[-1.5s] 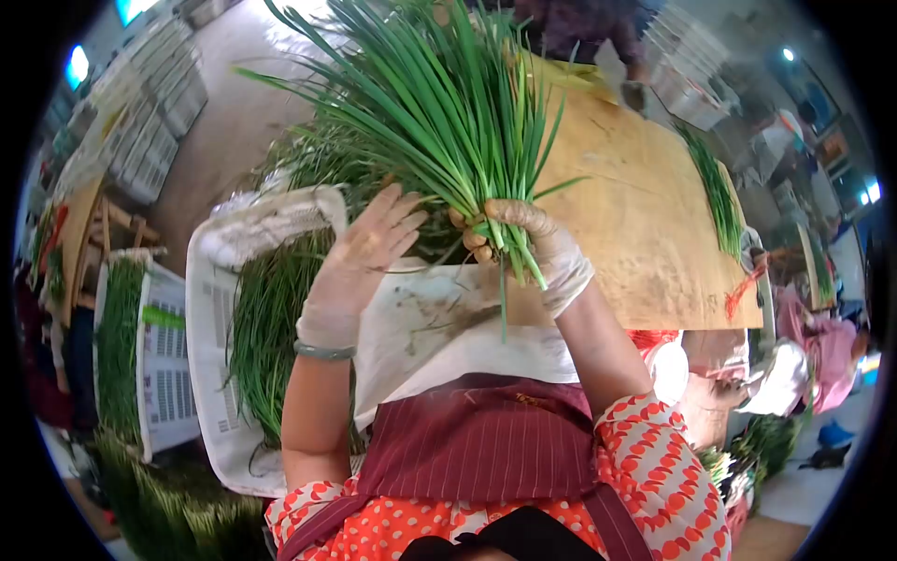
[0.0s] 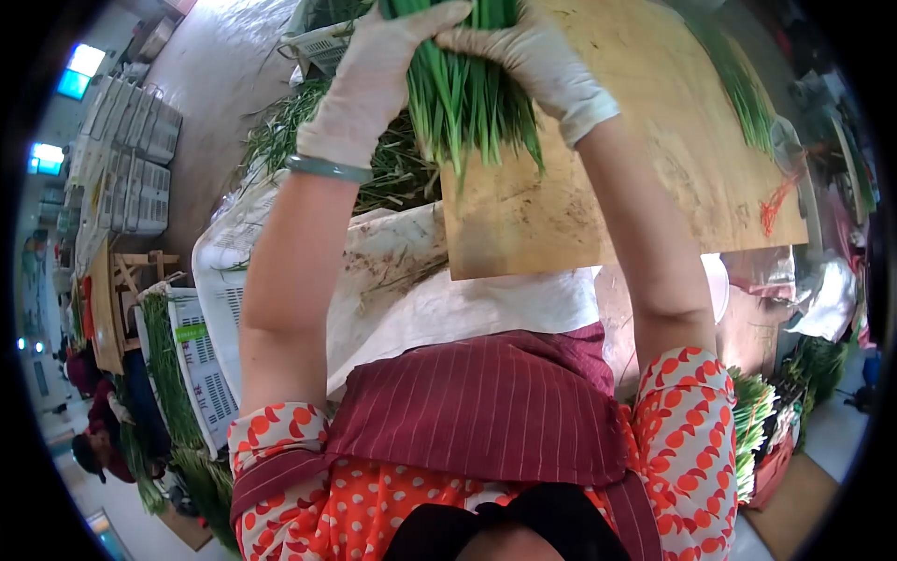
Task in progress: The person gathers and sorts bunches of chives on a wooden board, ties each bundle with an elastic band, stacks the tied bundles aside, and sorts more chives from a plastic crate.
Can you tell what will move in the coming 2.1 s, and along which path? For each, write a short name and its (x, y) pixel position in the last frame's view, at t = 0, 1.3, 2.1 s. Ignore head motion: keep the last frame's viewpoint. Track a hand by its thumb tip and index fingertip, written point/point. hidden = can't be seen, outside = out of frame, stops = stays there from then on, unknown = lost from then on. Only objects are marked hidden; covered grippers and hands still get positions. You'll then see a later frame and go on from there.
bunch of green chives: (465, 49) outside (167, 55)
left hand: (461, 9)/(459, 4) outside unknown
right hand: (441, 34)/(451, 2) (468, 75)/(494, 18) (353, 134)/(349, 66)

